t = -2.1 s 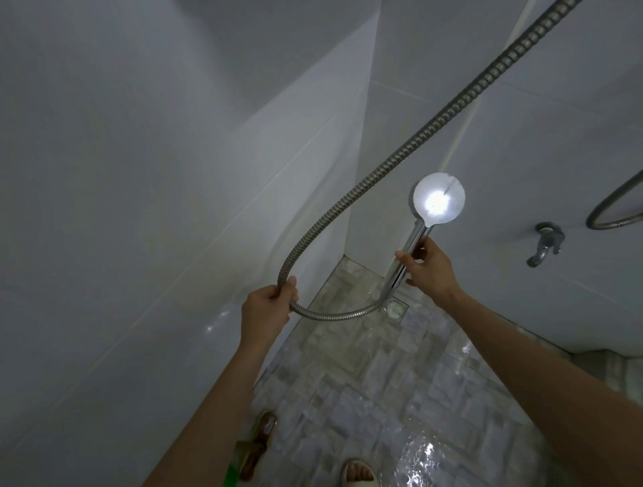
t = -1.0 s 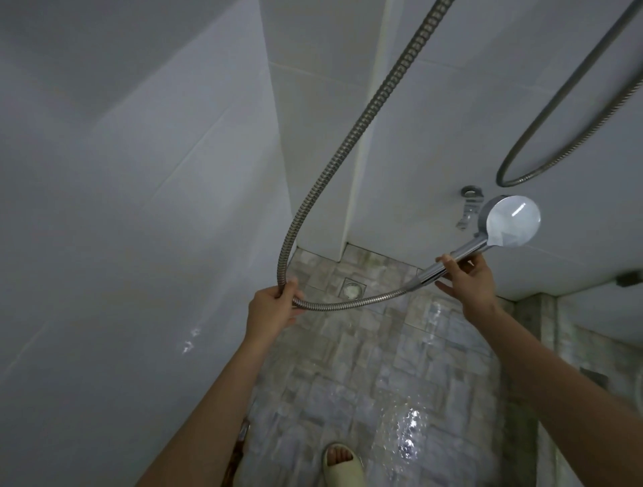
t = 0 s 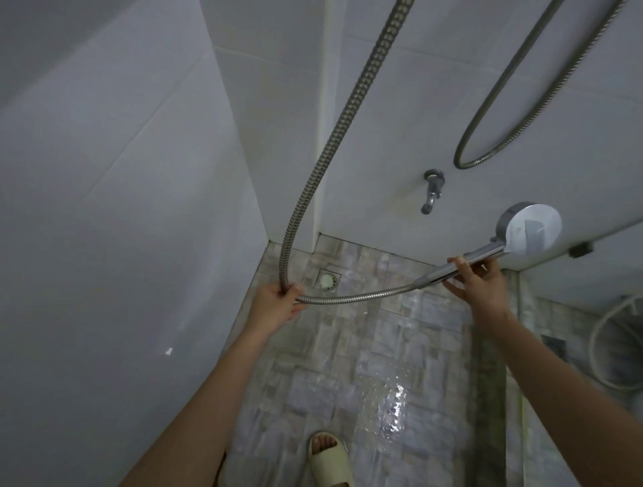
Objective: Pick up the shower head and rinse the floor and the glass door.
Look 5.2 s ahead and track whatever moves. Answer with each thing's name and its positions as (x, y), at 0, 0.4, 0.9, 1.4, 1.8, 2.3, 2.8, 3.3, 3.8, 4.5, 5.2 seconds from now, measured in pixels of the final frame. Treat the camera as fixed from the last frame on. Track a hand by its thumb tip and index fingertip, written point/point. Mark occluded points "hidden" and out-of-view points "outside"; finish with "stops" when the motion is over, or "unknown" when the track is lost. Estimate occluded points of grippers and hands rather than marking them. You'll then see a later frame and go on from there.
chrome handheld shower head: (505, 244) (581, 261) (631, 306) (586, 324) (521, 334) (476, 333) (371, 241) (287, 247) (250, 311) (210, 379) (228, 388)
flexible metal shower hose: (320, 168) (351, 181) (388, 186) (360, 195) (343, 202) (313, 200) (256, 189) (223, 189) (185, 233) (157, 283) (164, 292)
left hand: (298, 286)/(301, 291) (351, 284)/(356, 288) (392, 285)/(395, 290) (364, 286)/(365, 289) (328, 291)/(332, 293) (287, 296)/(288, 297) (215, 295)/(217, 301) (159, 331)/(162, 332) (109, 394)/(113, 392) (66, 475)/(71, 466) (81, 481)/(80, 478)
right hand: (457, 260)/(464, 258) (525, 263)/(536, 268) (566, 306)/(577, 305) (536, 319)/(538, 323) (482, 332)/(481, 336) (431, 331)/(431, 330) (341, 269)/(348, 261) (267, 283)/(273, 272) (222, 353)/(229, 339) (171, 431)/(183, 414) (189, 433)/(204, 424)

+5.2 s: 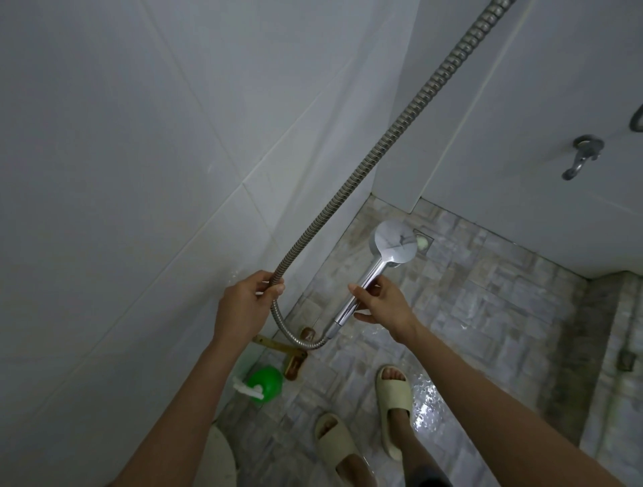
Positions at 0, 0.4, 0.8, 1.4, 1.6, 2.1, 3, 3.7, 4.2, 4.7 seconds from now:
chrome handheld shower head: (384, 260) (395, 250) (415, 213) (443, 185) (459, 179) (473, 193) (410, 351) (463, 438) (506, 477) (518, 468)
flexible metal shower hose: (365, 167) (374, 164) (394, 150) (421, 121) (435, 113) (459, 118) (380, 204) (414, 229) (420, 229) (426, 214)
left hand: (281, 286)/(283, 283) (288, 283)/(289, 282) (311, 267)/(311, 266) (342, 224)/(342, 243) (353, 218)/(358, 231) (365, 225)/(365, 227) (319, 290)/(324, 281) (366, 314)/(367, 312) (387, 324)/(388, 315) (407, 282)/(404, 275)
right hand: (351, 283)/(357, 284) (361, 274)/(367, 270) (385, 241)/(391, 232) (414, 208)/(421, 201) (431, 200)/(438, 191) (442, 209)/(451, 204) (373, 347)/(367, 346) (423, 407)/(423, 409) (463, 428)/(466, 430) (478, 427)/(476, 425)

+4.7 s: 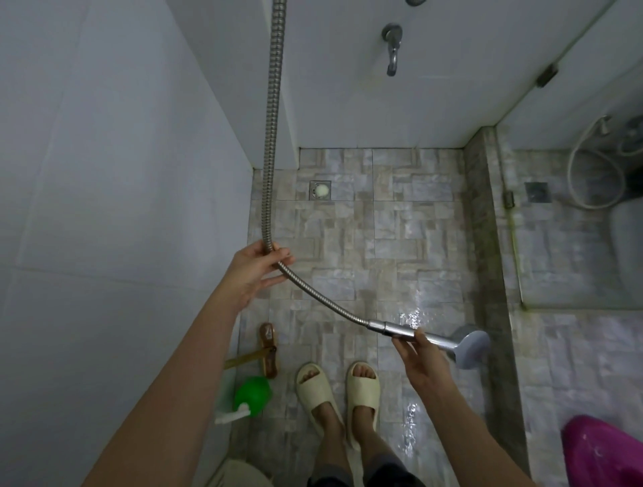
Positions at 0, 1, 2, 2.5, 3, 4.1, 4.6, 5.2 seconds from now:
chrome handheld shower head: (450, 343) (327, 312) (309, 198) (345, 133) (429, 112) (558, 264) (560, 351) (492, 305)
flexible metal shower hose: (268, 181) (190, 183) (203, 133) (224, 99) (262, 87) (376, 122) (384, 162) (330, 167)
left hand: (289, 252)/(282, 248) (200, 260)/(193, 257) (201, 222)/(196, 218) (225, 185)/(230, 202) (284, 180)/(288, 182) (392, 208)/(391, 208) (395, 243)/(395, 242) (346, 237)/(347, 236)
right hand: (412, 331)/(410, 331) (293, 322)/(291, 322) (282, 223)/(286, 219) (318, 162)/(324, 155) (392, 138)/(401, 134) (507, 257)/(516, 261) (510, 332)/(514, 335) (464, 305)/(467, 305)

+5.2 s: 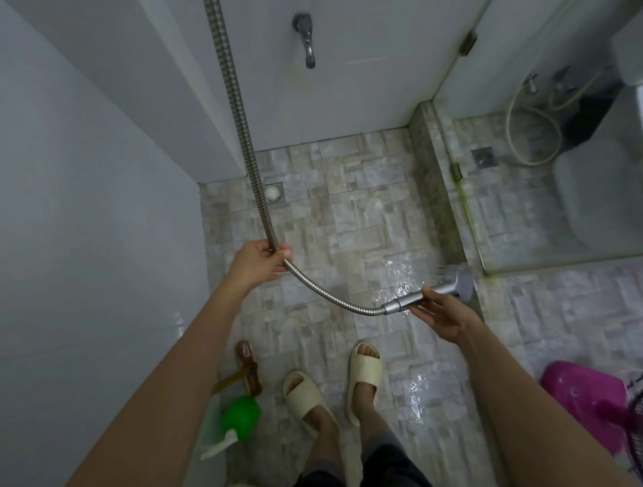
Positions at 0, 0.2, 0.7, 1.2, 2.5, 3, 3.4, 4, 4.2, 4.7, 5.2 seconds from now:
chrome handheld shower head: (445, 288) (433, 272) (461, 254) (435, 217) (273, 301) (263, 260) (244, 221) (242, 177) (257, 179) (281, 212) (300, 262)
flexible metal shower hose: (255, 181) (241, 181) (239, 161) (219, 154) (104, 221) (103, 207) (93, 196) (97, 181) (113, 176) (132, 194) (129, 213)
left hand: (287, 250)/(289, 248) (276, 253)/(277, 251) (283, 252)/(284, 250) (263, 251)/(266, 249) (122, 311)/(121, 307) (118, 304)/(118, 298) (119, 296)/(115, 291) (129, 270)/(135, 281) (141, 266)/(149, 279) (162, 280)/(164, 287) (165, 301)/(168, 307)
right hand: (420, 293)/(422, 293) (408, 278)/(409, 280) (423, 258)/(426, 260) (402, 230)/(399, 230) (251, 317)/(249, 320) (240, 284)/(237, 285) (224, 251)/(225, 248) (223, 215)/(227, 202) (235, 216)/(241, 205) (262, 247)/(263, 241) (281, 286)/(277, 290)

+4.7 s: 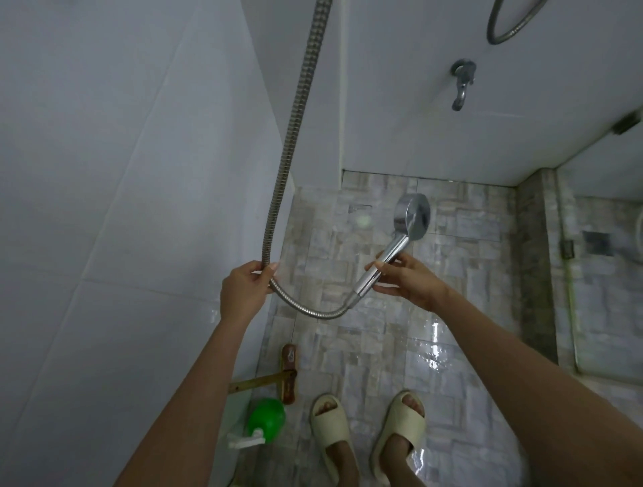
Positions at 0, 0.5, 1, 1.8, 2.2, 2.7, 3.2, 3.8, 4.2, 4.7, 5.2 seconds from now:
chrome handheld shower head: (404, 236) (403, 291) (477, 302) (640, 299) outside outside outside (533, 158) (468, 151) (396, 155) (354, 193)
flexible metal shower hose: (281, 181) (273, 196) (320, 187) (394, 142) (423, 111) (391, 69) (408, 74) (340, 85) (321, 101) (280, 117) (268, 144)
left hand: (276, 264)/(276, 271) (274, 285)/(275, 291) (321, 283)/(322, 290) (416, 224)/(421, 228) (441, 205)/(437, 208) (414, 171)/(413, 171) (416, 166)/(417, 165) (357, 168)/(357, 166) (331, 184)/(332, 178) (285, 190)/(286, 186) (266, 215)/(265, 211)
right hand: (375, 264)/(374, 258) (378, 308)/(370, 310) (441, 309)/(443, 310) (582, 289)/(583, 290) (611, 265)/(619, 267) (588, 191)/(599, 193) (584, 170)/(597, 171) (492, 175)/(496, 172) (440, 173)/(441, 170) (377, 180)/(377, 178) (338, 220)/(339, 221)

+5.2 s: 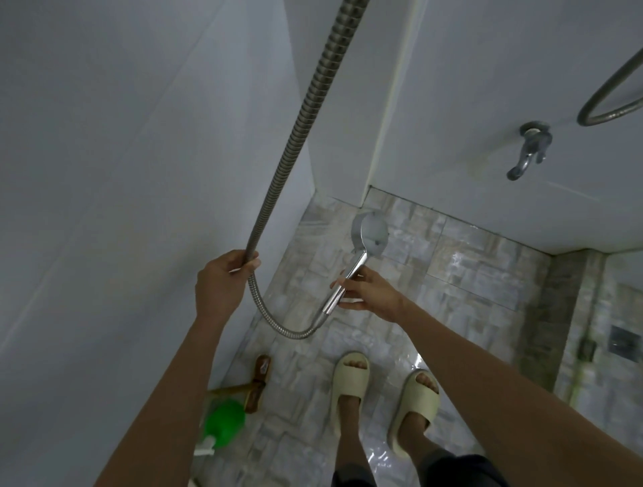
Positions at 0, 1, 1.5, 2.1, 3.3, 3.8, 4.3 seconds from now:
chrome handheld shower head: (363, 252) (437, 320) (478, 338) (471, 295) (468, 258) (467, 258) (463, 252)
flexible metal shower hose: (279, 179) (294, 201) (328, 192) (348, 161) (343, 154) stops
left hand: (257, 260)/(257, 254) (278, 278)/(277, 273) (310, 274)/(312, 268) (320, 267)/(322, 261) (316, 251)/(319, 245) (312, 253)/(314, 249) (303, 254)/(304, 249)
right hand: (337, 280)/(338, 276) (397, 322)/(397, 326) (434, 334)/(428, 334) (434, 310)/(431, 306) (429, 271)/(430, 269) (428, 270)/(428, 270) (423, 266)/(424, 264)

